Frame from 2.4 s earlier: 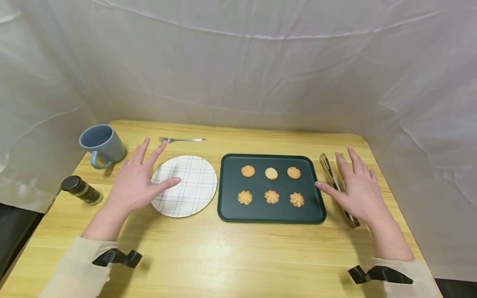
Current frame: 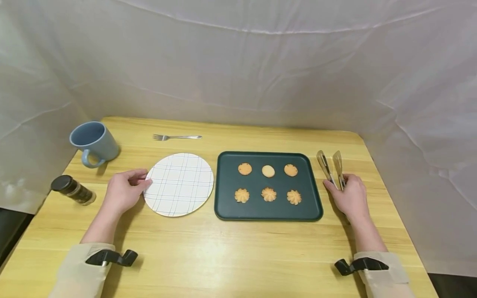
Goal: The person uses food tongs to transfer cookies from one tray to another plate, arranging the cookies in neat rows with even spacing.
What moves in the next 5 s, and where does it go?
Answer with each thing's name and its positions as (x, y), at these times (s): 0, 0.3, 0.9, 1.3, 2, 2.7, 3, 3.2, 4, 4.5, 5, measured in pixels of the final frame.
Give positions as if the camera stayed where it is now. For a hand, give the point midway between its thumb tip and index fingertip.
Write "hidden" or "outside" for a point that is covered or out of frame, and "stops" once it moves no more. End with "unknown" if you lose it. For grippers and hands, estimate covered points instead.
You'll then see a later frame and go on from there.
metal food tongs: (338, 184) (339, 181) (346, 170) (342, 167) (327, 174) (322, 174) (322, 174) (322, 174) (317, 170) (304, 167) (285, 166)
round golden cookie: (291, 170) (291, 170) (291, 170) (291, 170) (291, 170) (291, 170) (291, 170) (291, 169) (283, 166) (269, 163) (250, 165)
right hand: (335, 178) (336, 178) (346, 169) (341, 166) (323, 171) (318, 173) (318, 173) (318, 173) (312, 169) (298, 166) (279, 166)

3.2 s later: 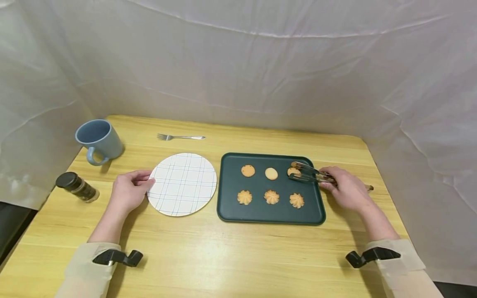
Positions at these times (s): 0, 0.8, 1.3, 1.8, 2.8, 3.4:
metal food tongs: (325, 178) (321, 174) (308, 170) (288, 169) (250, 169) (238, 171)
round golden cookie: (294, 172) (286, 169) (272, 166) (253, 167) (218, 171) (207, 175)
right hand: (321, 176) (315, 172) (302, 169) (282, 168) (244, 170) (232, 171)

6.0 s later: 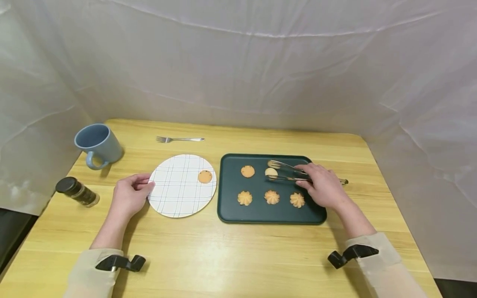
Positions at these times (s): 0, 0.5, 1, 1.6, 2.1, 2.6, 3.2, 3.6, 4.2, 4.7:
metal food tongs: (305, 175) (305, 176) (304, 176) (301, 171) (286, 167) (267, 164) (244, 165) (231, 168) (221, 171) (220, 171)
round pale cookie: (271, 173) (271, 173) (270, 172) (264, 168) (251, 165) (233, 164) (210, 167) (198, 171) (189, 176) (188, 176)
right hand: (297, 174) (297, 173) (297, 174) (292, 169) (279, 166) (261, 164) (238, 165) (225, 168) (214, 171) (212, 170)

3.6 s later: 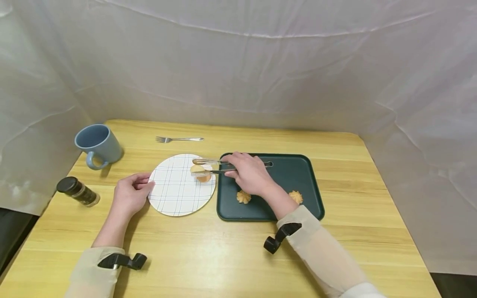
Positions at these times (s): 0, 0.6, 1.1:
metal food tongs: (230, 166) (221, 170) (219, 170)
round pale cookie: (198, 171) (188, 175) (187, 175)
right hand: (224, 167) (214, 170) (211, 170)

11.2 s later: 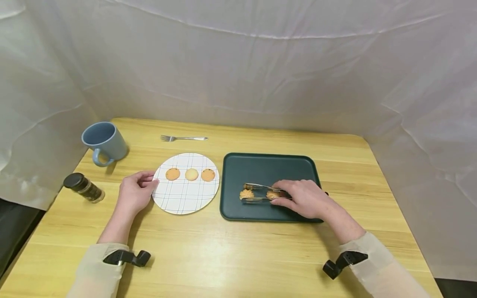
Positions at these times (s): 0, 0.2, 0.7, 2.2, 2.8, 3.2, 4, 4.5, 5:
metal food tongs: (281, 194) (281, 194) (276, 189) (238, 184) (238, 185) (238, 187) (272, 180) (296, 185) (308, 196)
flower-shaped cookie: (247, 195) (247, 194) (241, 191) (204, 184) (206, 187) (205, 191) stops
right hand: (273, 195) (273, 195) (268, 192) (230, 185) (230, 187) (231, 188) (264, 181) (285, 186) (297, 195)

